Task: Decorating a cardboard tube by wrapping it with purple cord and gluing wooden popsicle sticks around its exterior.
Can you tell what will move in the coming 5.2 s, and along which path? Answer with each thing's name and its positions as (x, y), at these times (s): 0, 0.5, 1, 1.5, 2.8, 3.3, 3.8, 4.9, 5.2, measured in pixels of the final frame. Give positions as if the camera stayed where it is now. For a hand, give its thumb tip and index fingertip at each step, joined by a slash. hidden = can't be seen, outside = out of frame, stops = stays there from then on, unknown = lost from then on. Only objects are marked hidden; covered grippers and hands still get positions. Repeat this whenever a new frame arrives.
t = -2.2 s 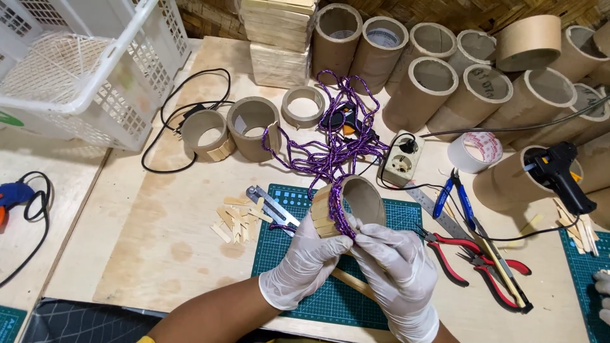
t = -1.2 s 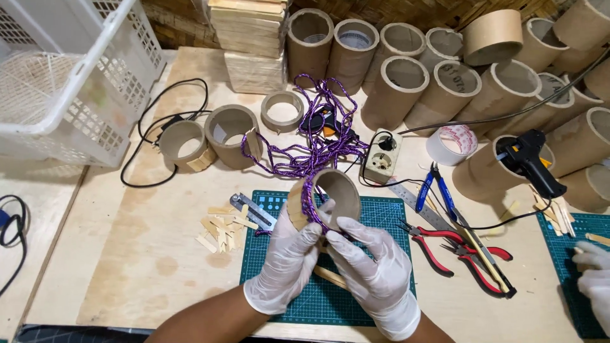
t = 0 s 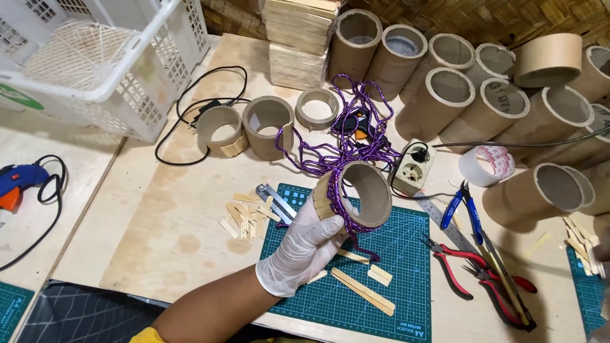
black hot glue gun: (493, 231) (383, 294) (376, 293) (371, 294) (375, 298) (378, 300) (384, 302) (399, 293) (403, 283)
left hand: (343, 218)/(339, 168) (346, 226)/(341, 177) (346, 231)/(340, 181) (344, 231)/(340, 182) (339, 228)/(337, 178) (336, 226)/(340, 187) (334, 226)/(337, 194) (328, 221)/(333, 191) (338, 226)/(341, 184)
right hand: (574, 260)/(589, 242) (370, 310)/(384, 274) (361, 311)/(381, 273) (355, 308)/(379, 275) (361, 304)/(379, 280) (367, 310)/(380, 286) (367, 306)/(384, 284) (387, 312)/(387, 288) (398, 307)/(406, 267)

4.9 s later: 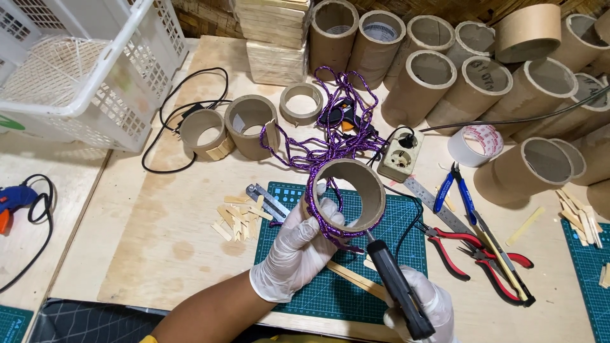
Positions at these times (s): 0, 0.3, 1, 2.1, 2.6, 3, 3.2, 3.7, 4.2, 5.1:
cardboard ring covered with popsicle sticks: (345, 196) (348, 199) (339, 194) (345, 200) (346, 202) (348, 204) (352, 209) (353, 209) (354, 212) (343, 213)
black hot glue gun: (398, 286) (398, 278) (545, 165) stops
shiny purple cord: (315, 207) (323, 207) (324, 201) (328, 205) (322, 211) (323, 214) (326, 220) (331, 215) (333, 217) (360, 211)
left hand: (318, 221)/(321, 190) (327, 226)/(329, 182) (333, 215)/(324, 173) (341, 230)/(329, 181) (336, 227)/(329, 192) (336, 232)/(330, 195) (337, 238)/(334, 197) (342, 223)/(343, 194) (344, 232)/(342, 200) (367, 249)/(350, 199)
right hand: (389, 305)/(388, 281) (397, 300)/(403, 259) (391, 253)/(405, 220) (375, 245)/(355, 226) (374, 252)/(363, 240) (371, 255)/(366, 242) (369, 259)/(372, 248) (375, 254)/(380, 237) (370, 252)/(369, 235) (363, 238)/(364, 213)

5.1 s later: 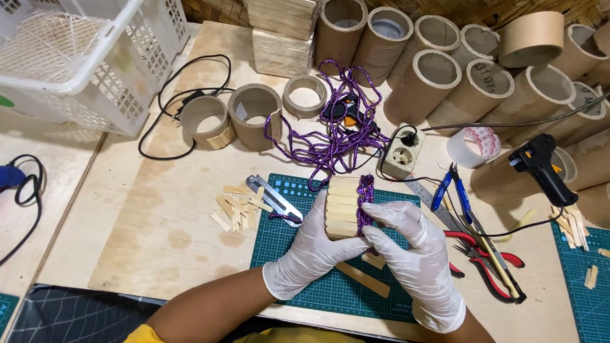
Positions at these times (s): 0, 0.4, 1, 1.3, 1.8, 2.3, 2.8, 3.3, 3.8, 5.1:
cardboard ring covered with popsicle sticks: (348, 206) (347, 202) (356, 191) (351, 189) (347, 187) stops
black hot glue gun: (541, 166) (541, 166) (544, 162) (538, 155) (456, 215) (365, 281) (361, 284) (360, 280) (359, 280) (363, 285)
shiny purple cord: (365, 205) (358, 201) (339, 198) (338, 195) (326, 195) (317, 196) stops
left hand: (372, 242)/(355, 193) (362, 230)/(346, 178) (328, 194)/(342, 168) (325, 193)/(341, 160) (335, 212)/(329, 184) (326, 216)/(325, 176) (328, 220)/(328, 184) (329, 218)/(328, 183) (328, 220)/(327, 180) (324, 211)/(328, 173)
right hand: (367, 232)/(369, 207) (383, 230)/(384, 205) (536, 180)/(562, 156) (539, 172)/(564, 150) unknown

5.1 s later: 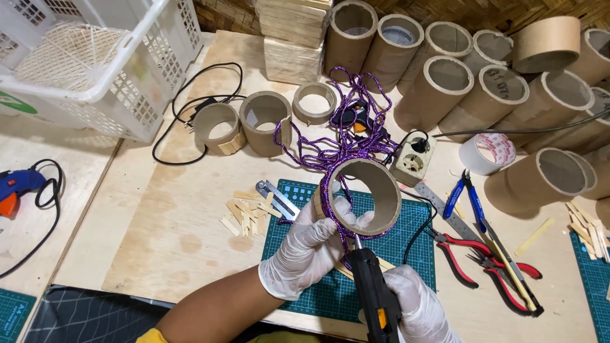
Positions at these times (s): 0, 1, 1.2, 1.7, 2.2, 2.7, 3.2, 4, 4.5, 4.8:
cardboard ring covered with popsicle sticks: (358, 198) (360, 197) (358, 197) (347, 176) (335, 173) (329, 171) (332, 173) (341, 187) (357, 199) (360, 200)
black hot glue gun: (376, 295) (383, 298) (383, 296) (599, 166) (584, 163) stops
shiny purple cord: (329, 206) (327, 208) (327, 209) (326, 185) (318, 183) (312, 185) (310, 187) (313, 199) (329, 212) (345, 207)
left hand: (337, 220)/(340, 181) (330, 218)/(338, 187) (328, 216)/(339, 190) (334, 194)/(336, 158) (331, 196)/(321, 154) (322, 196)/(311, 153) (319, 195)/(315, 157) (317, 204)/(324, 170) (331, 214)/(343, 177) (330, 208)/(351, 181)
right hand: (360, 308)/(362, 295) (379, 288)/(372, 303) (383, 277)/(375, 306) (588, 184)/outside (379, 262)/(380, 214) (369, 245)/(370, 220) (376, 236)/(368, 218) (378, 243)/(379, 220) (387, 234)/(381, 215) (392, 233)/(386, 216)

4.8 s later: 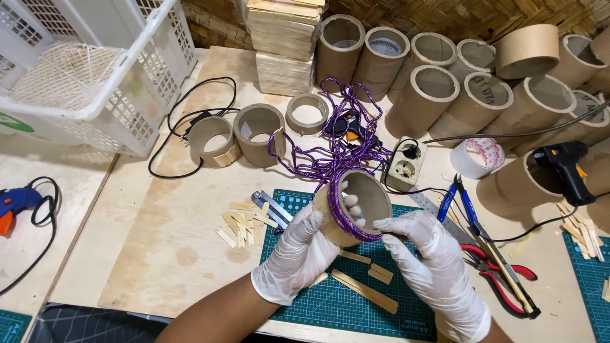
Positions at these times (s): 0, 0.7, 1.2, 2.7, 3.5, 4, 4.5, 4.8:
cardboard ring covered with popsicle sticks: (353, 208) (348, 203) (350, 209) (336, 192) (327, 186) (332, 192) stops
black hot glue gun: (566, 168) (566, 168) (566, 168) (572, 160) (364, 279) (360, 279) (358, 283) (355, 281)
shiny purple cord: (338, 214) (359, 205) (366, 207) (313, 204) (301, 196) (306, 200) stops
left hand: (324, 216)/(344, 189) (355, 226)/(348, 188) (368, 244)/(354, 203) (313, 216)/(318, 178) (308, 220)/(305, 167) (314, 226)/(314, 177) (313, 228)/(310, 178) (316, 225)/(318, 195)
right hand: (384, 238)/(379, 222) (374, 245)/(378, 225) (372, 236)/(368, 222) (548, 205)/(559, 191) (368, 282)/(373, 273) (374, 288)/(380, 275) (368, 302)/(358, 269) (354, 308)/(348, 262)

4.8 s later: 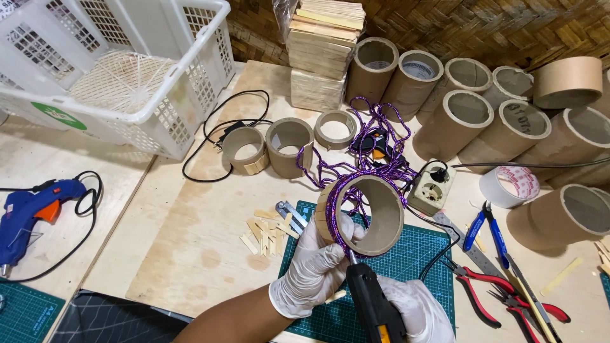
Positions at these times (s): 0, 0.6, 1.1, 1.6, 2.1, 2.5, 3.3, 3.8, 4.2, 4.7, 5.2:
cardboard ring covered with popsicle sticks: (360, 215) (357, 213) (359, 212) (359, 211) (360, 209) (361, 208) (377, 221) (389, 218) (383, 214) (386, 222) (390, 229)
black hot glue gun: (374, 305) (375, 306) (379, 308) (384, 306) (390, 306) (393, 305) (599, 205) outside stops
shiny purple cord: (333, 221) (328, 219) (327, 219) (327, 220) (326, 219) (326, 220) (369, 223) (367, 223) (358, 224) (357, 232) (358, 237)
left hand: (343, 246)/(346, 216) (338, 244)/(335, 190) (337, 241)/(336, 197) (334, 237)/(336, 197) (331, 232)/(338, 198) (330, 230)/(340, 201) (367, 230)/(368, 194) (384, 240)/(370, 192) (369, 234)/(361, 195) (367, 239)/(364, 205) (367, 247)/(366, 220)
right hand: (370, 333)/(366, 284) (370, 338)/(365, 291) (380, 331)/(373, 292) (375, 331)/(372, 296) (377, 326)/(375, 297) (381, 334)/(377, 300) (594, 219)/outside (386, 288)/(386, 271) (408, 283)/(408, 264) (414, 276)/(416, 264) (419, 275)/(424, 264)

